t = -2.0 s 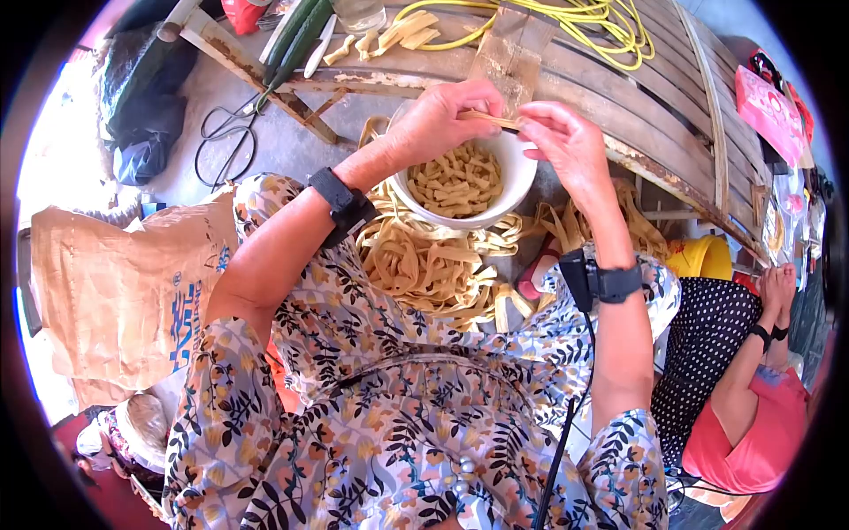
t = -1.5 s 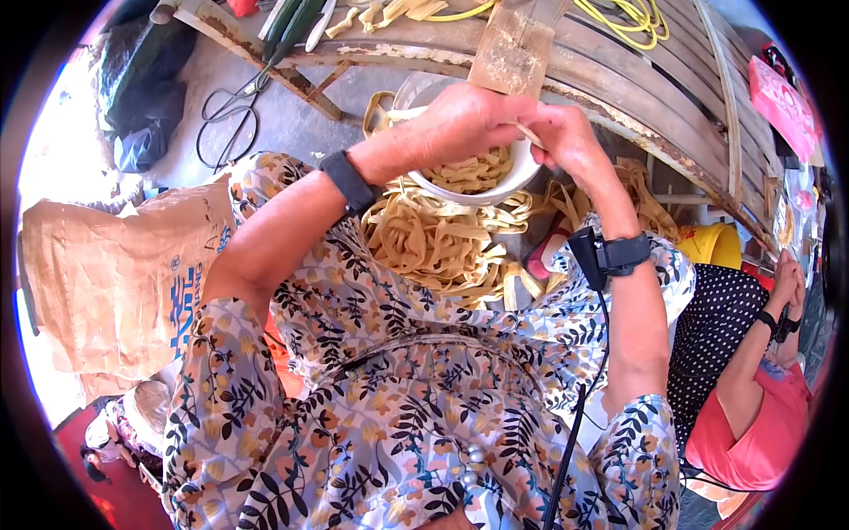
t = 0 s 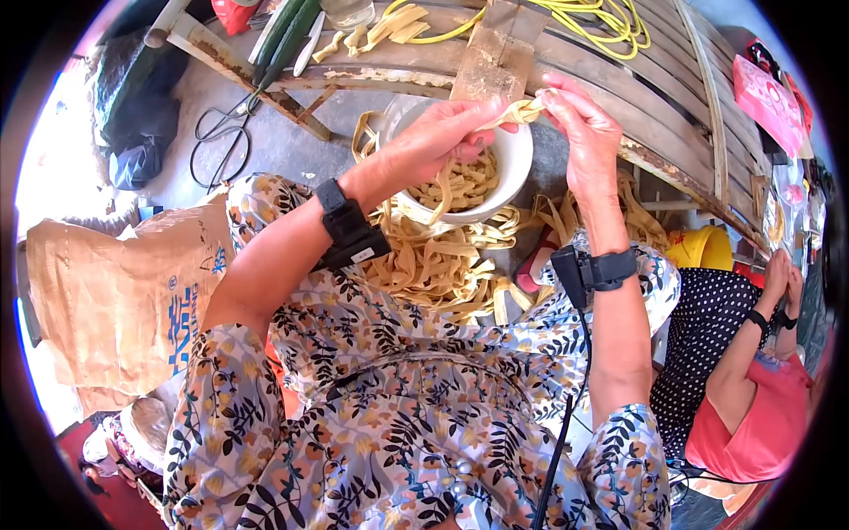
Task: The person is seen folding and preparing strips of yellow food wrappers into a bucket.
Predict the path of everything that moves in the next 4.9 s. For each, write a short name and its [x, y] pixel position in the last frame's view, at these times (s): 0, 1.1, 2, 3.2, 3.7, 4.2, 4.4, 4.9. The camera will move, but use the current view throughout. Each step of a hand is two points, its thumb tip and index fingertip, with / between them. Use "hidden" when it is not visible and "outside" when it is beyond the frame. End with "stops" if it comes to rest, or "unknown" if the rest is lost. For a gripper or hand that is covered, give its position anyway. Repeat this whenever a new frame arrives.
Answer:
long yellow tofu skin strip: [504, 117] [513, 109] [516, 23] [511, 144] [496, 117] [509, 120] [498, 126] [503, 114]
left hand: [497, 107]/[508, 131] [486, 108]/[484, 130] [488, 19]/[483, 28] [490, 147]/[499, 139] [483, 116]/[490, 136] [495, 109]/[501, 116] [495, 107]/[492, 116] [495, 104]/[501, 116]
right hand: [550, 99]/[548, 88] [556, 85]/[543, 87] [567, 28]/[560, 36] [524, 122]/[522, 129] [505, 133]/[477, 126] [508, 124]/[517, 114] [492, 127]/[502, 141] [541, 102]/[538, 95]

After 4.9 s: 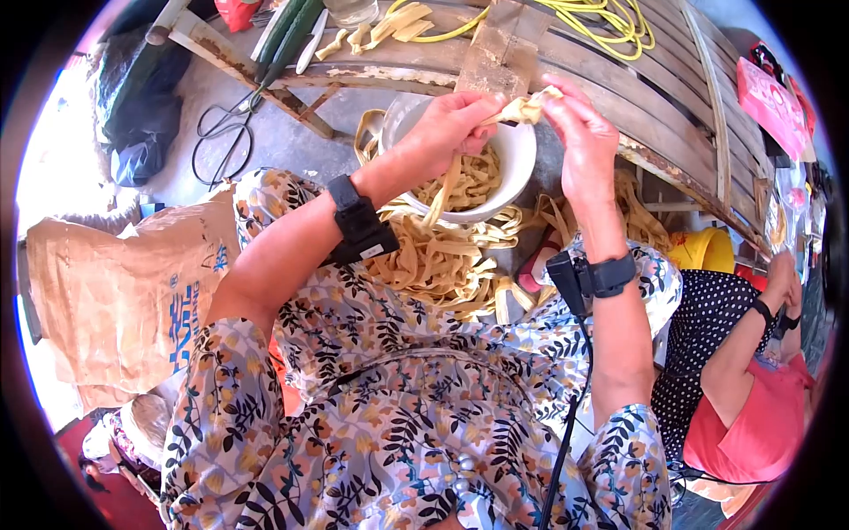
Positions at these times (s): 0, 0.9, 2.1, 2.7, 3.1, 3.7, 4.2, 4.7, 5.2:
long yellow tofu skin strip: [507, 114] [510, 115] [489, 29] [498, 99] [505, 147] [522, 121] [517, 112] [504, 114] [525, 108]
left hand: [499, 104]/[505, 116] [492, 119]/[492, 142] [474, 25]/[472, 37] [475, 98]/[488, 99] [497, 150]/[496, 137] [498, 124]/[503, 153] [507, 107]/[516, 118] [505, 116]/[500, 100] [508, 111]/[516, 128]
right hand: [545, 102]/[542, 96] [530, 104]/[524, 112] [536, 41]/[535, 47] [544, 92]/[536, 96] [507, 136]/[503, 145] [503, 135]/[490, 112] [510, 116]/[518, 98] [502, 124]/[500, 119] [563, 93]/[555, 91]

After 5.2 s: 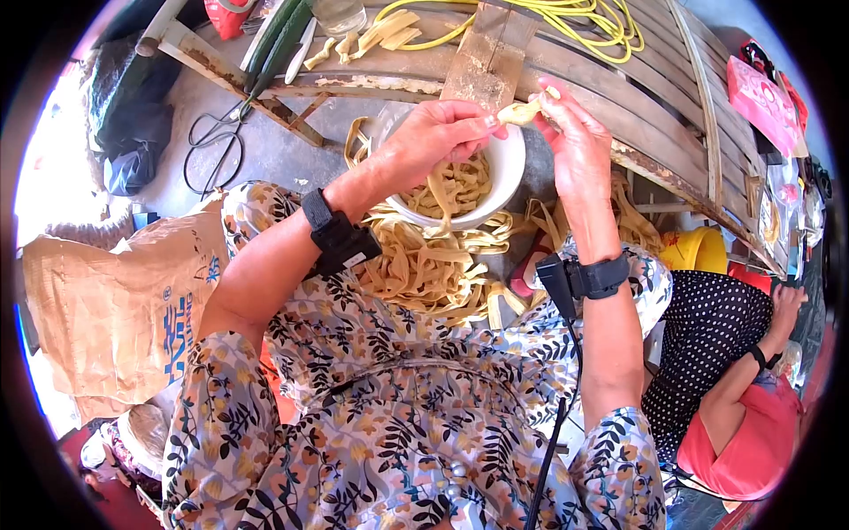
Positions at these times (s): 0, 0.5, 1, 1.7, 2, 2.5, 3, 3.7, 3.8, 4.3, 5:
long yellow tofu skin strip: [512, 115] [509, 121] [495, 129] [500, 127] [437, 164] [449, 156] [484, 101] [492, 28] [493, 28] [455, 31] [504, 150]
left hand: [494, 120]/[503, 136] [490, 134]/[493, 152] [481, 131]/[489, 155] [488, 136]/[492, 143] [503, 121]/[507, 128] [492, 124]/[505, 124] [473, 109]/[478, 113] [471, 27]/[469, 34] [472, 26]/[470, 34] [445, 42]/[457, 53] [496, 154]/[504, 145]
right hand: [550, 99]/[542, 97] [543, 102]/[538, 93] [520, 117]/[512, 114] [535, 102]/[526, 121] [515, 102]/[507, 105] [520, 101]/[511, 107] [536, 87]/[530, 92] [537, 38]/[536, 38] [537, 38]/[536, 38] [530, 73]/[523, 79] [512, 122]/[504, 136]

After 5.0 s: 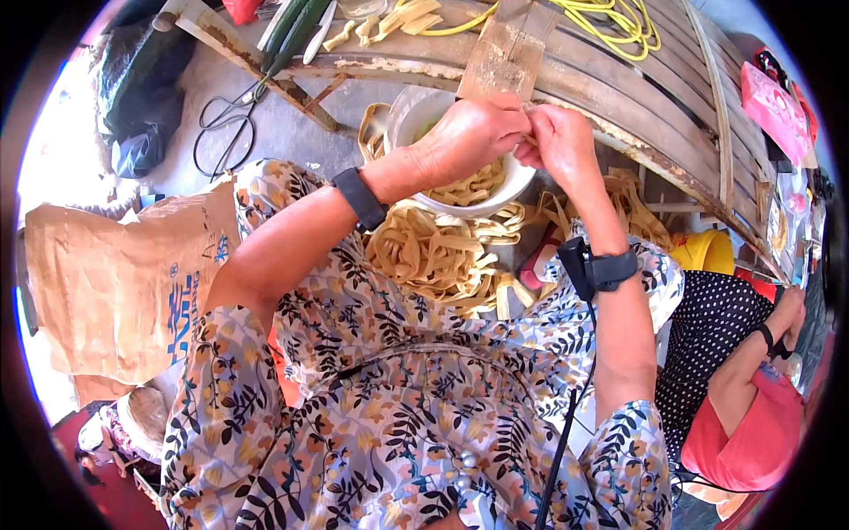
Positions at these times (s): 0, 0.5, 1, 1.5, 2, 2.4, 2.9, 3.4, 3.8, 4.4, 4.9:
long yellow tofu skin strip: [525, 136] [500, 116] [509, 131] [510, 117] [507, 119] [526, 106] [542, 107] [538, 120] [537, 107] [516, 92] [512, 109]
left hand: [518, 139]/[526, 130] [484, 107]/[484, 116] [505, 127]/[524, 139] [503, 101]/[500, 106] [508, 100]/[511, 108] [512, 113]/[522, 125] [541, 121]/[531, 144] [528, 119]/[533, 131] [535, 117]/[537, 130] [511, 104]/[517, 121] [508, 114]/[508, 135]
right hand: [533, 109]/[525, 123] [526, 138]/[486, 142] [503, 133]/[503, 111] [505, 114]/[501, 127] [536, 111]/[531, 98] [562, 93]/[555, 87] [558, 93]/[551, 93] [559, 89]/[546, 89] [553, 87]/[542, 87] [540, 94]/[534, 93] [523, 105]/[521, 101]

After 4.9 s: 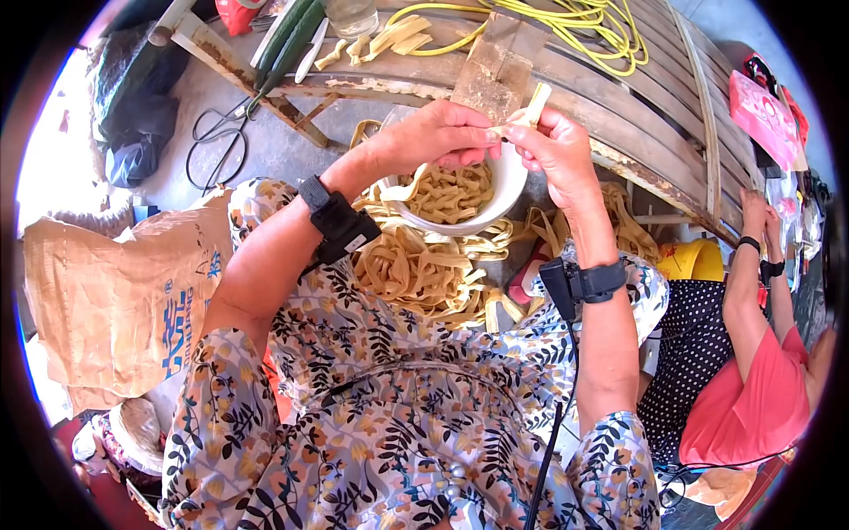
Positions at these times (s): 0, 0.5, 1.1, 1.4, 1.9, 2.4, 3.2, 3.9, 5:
long yellow tofu skin strip: [499, 132] [498, 85] [500, 41] [494, 45] [446, 79] [413, 98] [507, 137] [499, 136] [454, 170]
left hand: [494, 138]/[494, 158] [464, 80]/[460, 93] [470, 33]/[463, 37] [464, 39]/[457, 42] [448, 77]/[459, 84] [491, 160]/[494, 152] [493, 148]/[506, 173] [500, 122]/[492, 126] [487, 137]/[492, 157]
right hand: [509, 128]/[508, 124] [551, 87]/[546, 87] [543, 50]/[541, 51] [535, 56]/[535, 59] [537, 118]/[519, 125] [517, 133]/[511, 141] [500, 134]/[482, 130] [491, 137]/[492, 143] [499, 137]/[495, 129]

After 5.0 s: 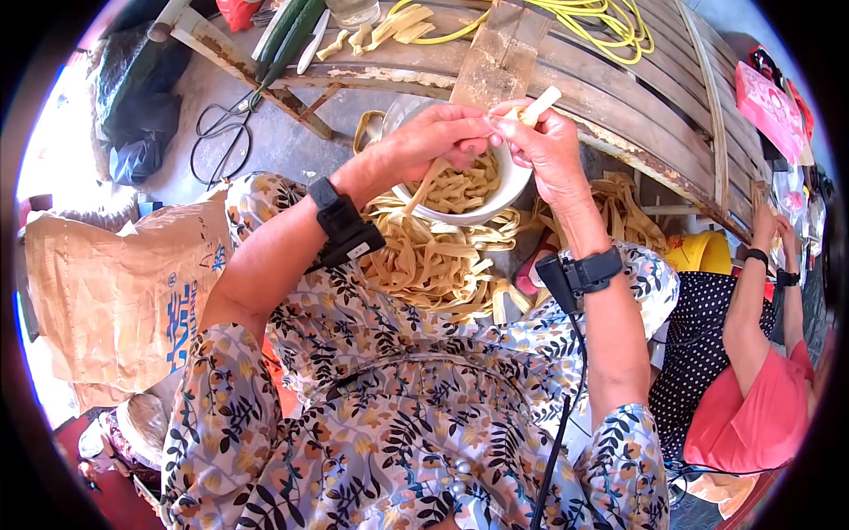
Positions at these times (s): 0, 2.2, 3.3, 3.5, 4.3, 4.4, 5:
long yellow tofu skin strip: [458, 156] [460, 150] [480, 128] [468, 118] [479, 137] [483, 137] [478, 121]
left hand: [491, 123]/[497, 143] [465, 145]/[470, 138] [464, 143]/[471, 128] [457, 128]/[451, 121] [460, 153]/[452, 130] [463, 155]/[454, 132] [462, 146]/[454, 133]
right hand: [502, 122]/[499, 115] [487, 163]/[483, 161] [488, 137]/[479, 142] [475, 127]/[476, 128] [500, 127]/[481, 116] [505, 126]/[484, 113] [484, 120]/[468, 136]

